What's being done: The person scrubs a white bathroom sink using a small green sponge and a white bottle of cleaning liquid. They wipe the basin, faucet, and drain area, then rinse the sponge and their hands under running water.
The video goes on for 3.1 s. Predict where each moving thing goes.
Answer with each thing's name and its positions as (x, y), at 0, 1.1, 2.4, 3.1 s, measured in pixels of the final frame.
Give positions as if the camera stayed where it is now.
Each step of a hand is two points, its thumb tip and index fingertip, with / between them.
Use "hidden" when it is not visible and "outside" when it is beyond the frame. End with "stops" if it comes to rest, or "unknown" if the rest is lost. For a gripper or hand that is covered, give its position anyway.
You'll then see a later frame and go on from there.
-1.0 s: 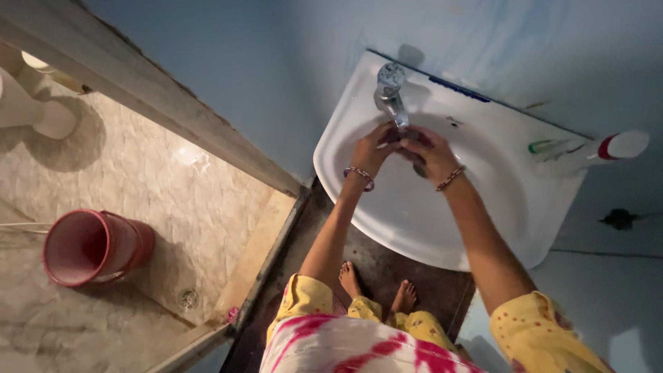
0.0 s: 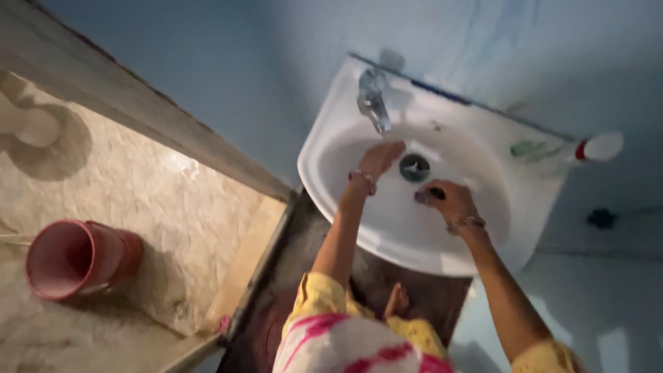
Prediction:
small dark green sponge: (428, 195) (333, 123) (344, 144) (346, 147)
left hand: (397, 150)/(400, 150) (326, 118)/(317, 113) (342, 139)/(335, 132) (346, 143)/(337, 135)
right hand: (431, 194)/(427, 183) (384, 138)/(377, 138) (394, 167)/(391, 148) (332, 215)/(341, 186)

